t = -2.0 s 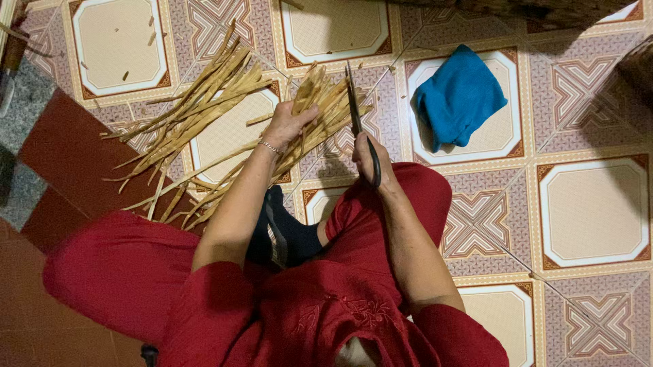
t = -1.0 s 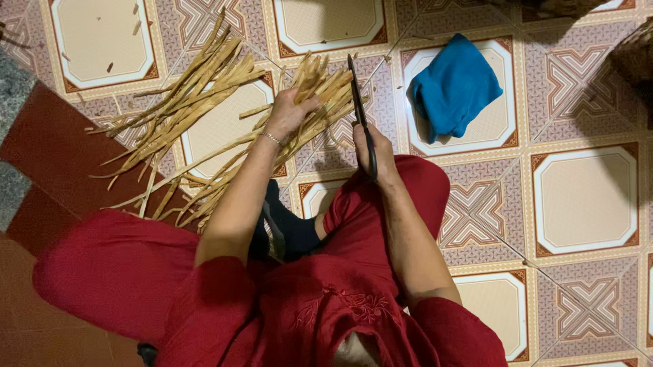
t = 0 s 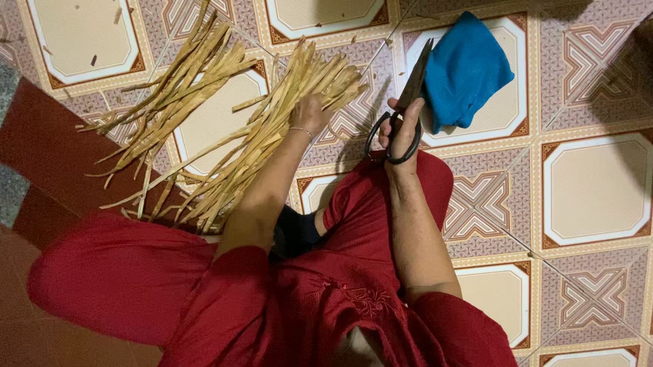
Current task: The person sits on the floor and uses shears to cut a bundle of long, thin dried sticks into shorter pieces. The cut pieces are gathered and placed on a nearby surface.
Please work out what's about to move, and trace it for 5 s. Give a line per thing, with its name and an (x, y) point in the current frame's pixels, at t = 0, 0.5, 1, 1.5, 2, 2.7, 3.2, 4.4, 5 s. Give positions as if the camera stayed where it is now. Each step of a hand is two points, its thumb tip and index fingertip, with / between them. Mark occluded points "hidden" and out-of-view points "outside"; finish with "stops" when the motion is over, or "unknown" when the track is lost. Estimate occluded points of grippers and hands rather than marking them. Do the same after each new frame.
black metal shears: (405, 105) (362, 112) (361, 119) (408, 109) (397, 109) (359, 120) (359, 122) (389, 109) (359, 119)
thick bundle of dried sticks: (286, 122) (279, 121) (277, 124) (282, 125) (286, 119) (263, 125) (263, 127) (280, 117) (268, 127)
left hand: (335, 111)/(325, 108) (313, 105)/(311, 96) (309, 104)/(308, 98) (317, 110)/(314, 107) (323, 104)/(316, 96) (292, 101)/(290, 103) (290, 103)/(287, 104) (312, 97)/(303, 93) (296, 102)/(289, 99)
right hand: (421, 101)/(388, 102) (366, 120)/(362, 140) (359, 131)/(362, 121) (420, 105)/(394, 111) (405, 106)/(382, 111) (362, 133)/(358, 124) (361, 136)/(365, 123) (396, 105)/(375, 115) (363, 133)/(357, 125)

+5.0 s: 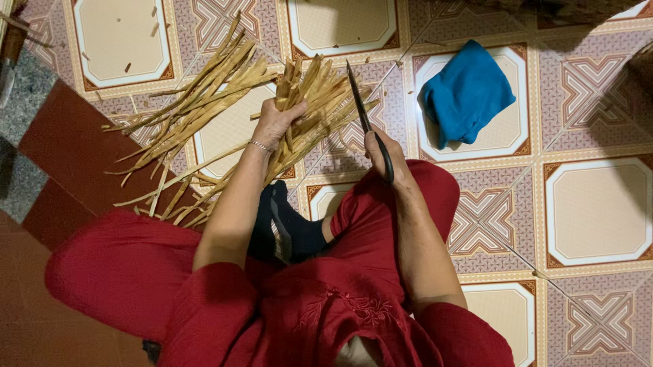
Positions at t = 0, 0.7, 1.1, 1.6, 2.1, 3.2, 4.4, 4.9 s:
black metal shears: (365, 122) (373, 122) (391, 112) (383, 114) (360, 123) (394, 115) (372, 114) (375, 115)
thick bundle of dried sticks: (280, 127) (281, 129) (278, 114) (285, 123) (282, 129) (290, 129) (270, 124) (266, 127)
left hand: (307, 104)/(300, 103) (310, 114)/(304, 106) (303, 90)/(298, 91) (312, 106)/(305, 98) (307, 111)/(300, 104) (305, 124)/(300, 110) (289, 115)/(288, 101) (284, 118)/(283, 106)
right hand: (369, 135)/(363, 129) (369, 131)/(366, 136) (398, 110)/(379, 117) (386, 113)/(372, 122) (367, 131)/(356, 137) (402, 112)/(383, 119) (378, 120)/(368, 135) (376, 127)/(371, 118)

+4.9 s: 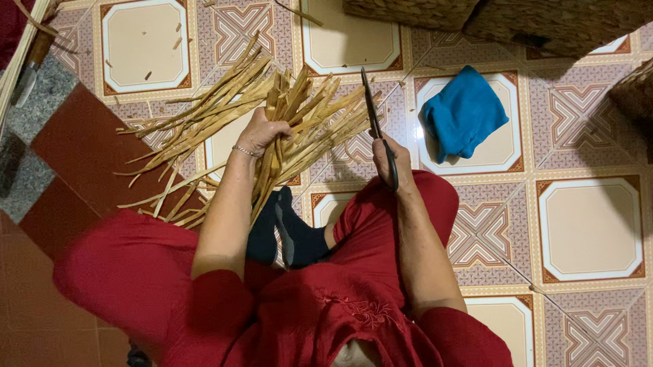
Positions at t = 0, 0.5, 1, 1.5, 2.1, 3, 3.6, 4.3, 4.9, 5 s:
black metal shears: (375, 129) (371, 134) (366, 130) (370, 130) (396, 130) (362, 127) (363, 108) (357, 115) (357, 130) (357, 130)
thick bundle of dried sticks: (273, 138) (295, 138) (296, 128) (314, 134) (221, 127) (159, 103) (201, 115) stops
small bunch of dried sticks: hidden hidden hidden hidden (308, 129) (308, 129) (308, 129) (295, 120) (290, 122) (289, 122)
left hand: (291, 130)/(290, 119) (325, 128)/(318, 109) (318, 121)/(311, 112) (337, 126)/(336, 122) (228, 74)/(221, 60) (217, 62)/(216, 50) (297, 90)/(293, 87) (316, 97)/(317, 100) (311, 110)/(311, 110) (309, 110)/(309, 110)
right hand: (376, 140)/(372, 133) (362, 149)/(375, 135) (351, 150)/(372, 130) (365, 147)/(372, 131) (397, 126)/(384, 137) (357, 130)/(364, 150) (358, 115)/(355, 122) (359, 124)/(353, 118) (359, 147)/(355, 132) (356, 146)/(354, 133)

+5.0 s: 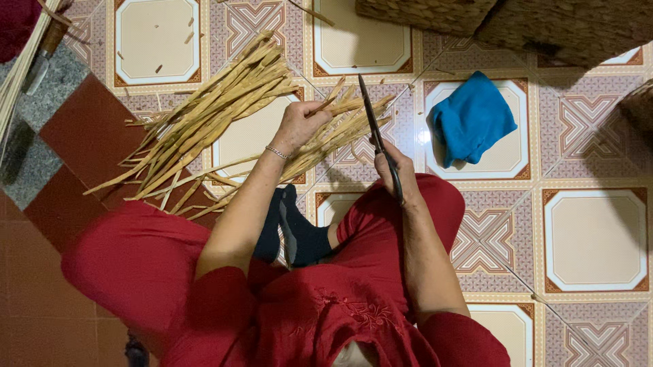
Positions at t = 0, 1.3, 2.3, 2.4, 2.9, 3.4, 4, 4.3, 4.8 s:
black metal shears: (377, 138) (333, 153) (370, 138) (370, 137) (366, 135) (365, 132) (374, 133) stops
small bunch of dried sticks: (303, 124) (266, 137) (258, 145) (265, 137) (298, 131) (304, 111) (304, 113) (310, 121) (320, 129)
left hand: (329, 115)/(328, 114) (278, 131)/(280, 124) (273, 145)/(265, 140) (282, 132)/(275, 129) (310, 120)/(307, 114) (314, 96)/(310, 96) (328, 104)/(327, 100) (334, 111)/(334, 108) (346, 121)/(346, 122)
right hand: (376, 154)/(373, 140) (326, 145)/(328, 166) (377, 125)/(357, 141) (376, 126)/(357, 140) (366, 130)/(355, 142) (363, 133)/(357, 138) (378, 146)/(369, 129) (377, 147)/(368, 131) (375, 146)/(366, 139)

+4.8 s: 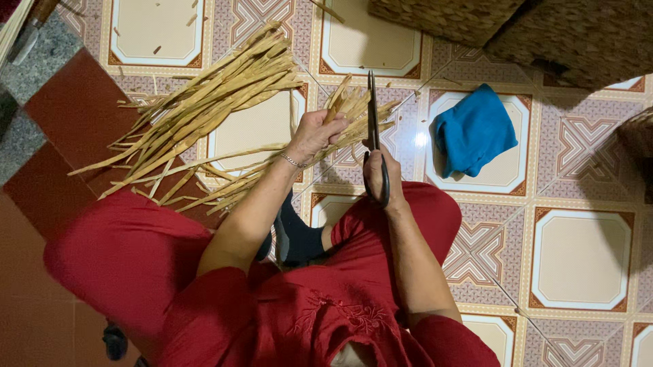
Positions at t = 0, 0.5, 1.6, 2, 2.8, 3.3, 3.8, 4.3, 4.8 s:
black metal shears: (373, 140) (405, 135) (374, 136) (382, 138) (397, 134) (385, 132) (379, 136) (382, 140) (382, 144)
small bunch of dried sticks: (319, 127) (287, 108) (308, 128) (312, 130) (313, 117) (320, 121) (330, 120) (340, 131) (338, 133)
left hand: (347, 122)/(347, 123) (304, 97)/(301, 92) (336, 111)/(334, 119) (343, 116)/(342, 122) (334, 107)/(326, 97) (341, 109)/(337, 108) (352, 110)/(347, 109) (363, 124)/(356, 116) (357, 118)/(355, 120)
right hand: (375, 150)/(366, 142) (414, 132)/(389, 135) (383, 143)/(365, 137) (382, 146)/(370, 143) (406, 131)/(383, 138) (386, 131)/(373, 142) (383, 144)/(370, 149) (384, 151)/(374, 138) (382, 150)/(371, 149)

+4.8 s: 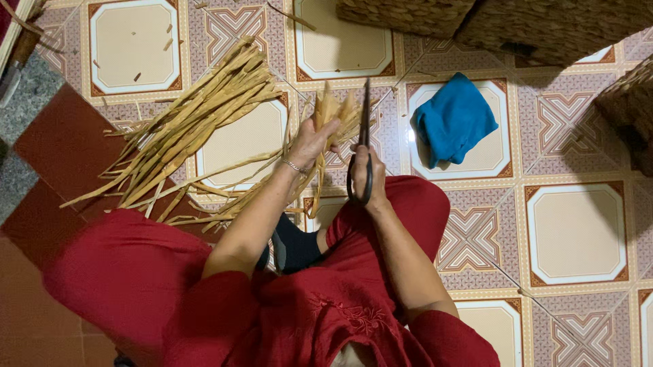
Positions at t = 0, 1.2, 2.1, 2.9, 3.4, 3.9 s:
black metal shears: (363, 143) (366, 136) (353, 144) (350, 142) (355, 148) (348, 160)
small bunch of dried sticks: (320, 138) (303, 121) (309, 132) (312, 135) (280, 122) (293, 131)
left hand: (337, 121)/(336, 123) (319, 105)/(320, 108) (330, 122)/(325, 128) (333, 125)/(329, 132) (302, 111)/(286, 105) (309, 128)/(307, 124)
right hand: (364, 149)/(354, 149) (366, 137)/(356, 147) (351, 152)/(348, 156) (351, 147)/(344, 148) (356, 141)/(347, 154) (340, 149)/(347, 168)

